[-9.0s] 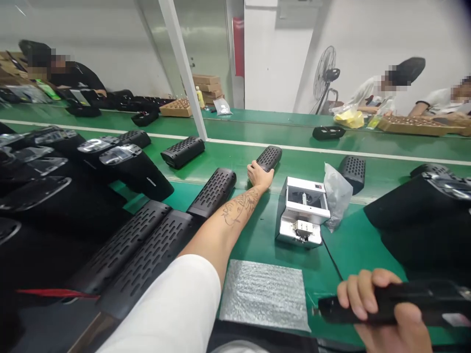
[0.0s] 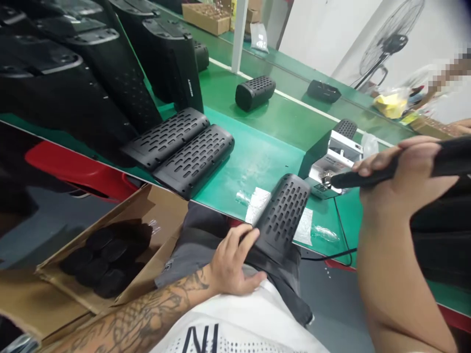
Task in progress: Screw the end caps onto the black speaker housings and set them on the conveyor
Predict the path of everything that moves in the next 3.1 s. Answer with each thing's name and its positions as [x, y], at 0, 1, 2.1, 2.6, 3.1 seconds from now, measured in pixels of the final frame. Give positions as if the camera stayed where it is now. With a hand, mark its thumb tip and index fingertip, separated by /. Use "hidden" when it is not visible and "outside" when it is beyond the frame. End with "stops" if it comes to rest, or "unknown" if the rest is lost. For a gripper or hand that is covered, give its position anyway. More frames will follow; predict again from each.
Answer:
black electric screwdriver: [401, 167] [395, 214] hidden [386, 170] [353, 209]
black slotted speaker housing: [282, 216] [282, 199] [284, 201] [290, 206] [284, 204]
left hand: [265, 274]/[257, 230] [280, 217]/[288, 182] [281, 218]/[290, 185] [275, 222]/[287, 185] [258, 220]/[265, 181]
right hand: [384, 142]/[382, 153] [448, 218]/[400, 207] unknown

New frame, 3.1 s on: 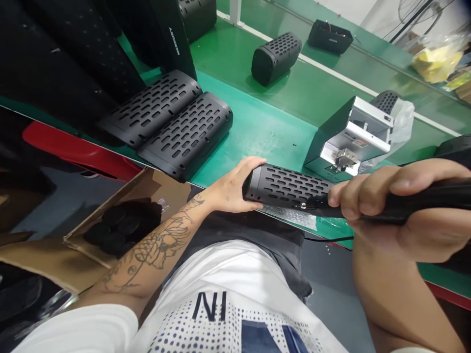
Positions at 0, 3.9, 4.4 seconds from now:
black slotted speaker housing: [288, 188] [277, 192] [277, 191]
left hand: [259, 204]/[267, 162] [258, 207]/[266, 172] [258, 208]/[267, 172]

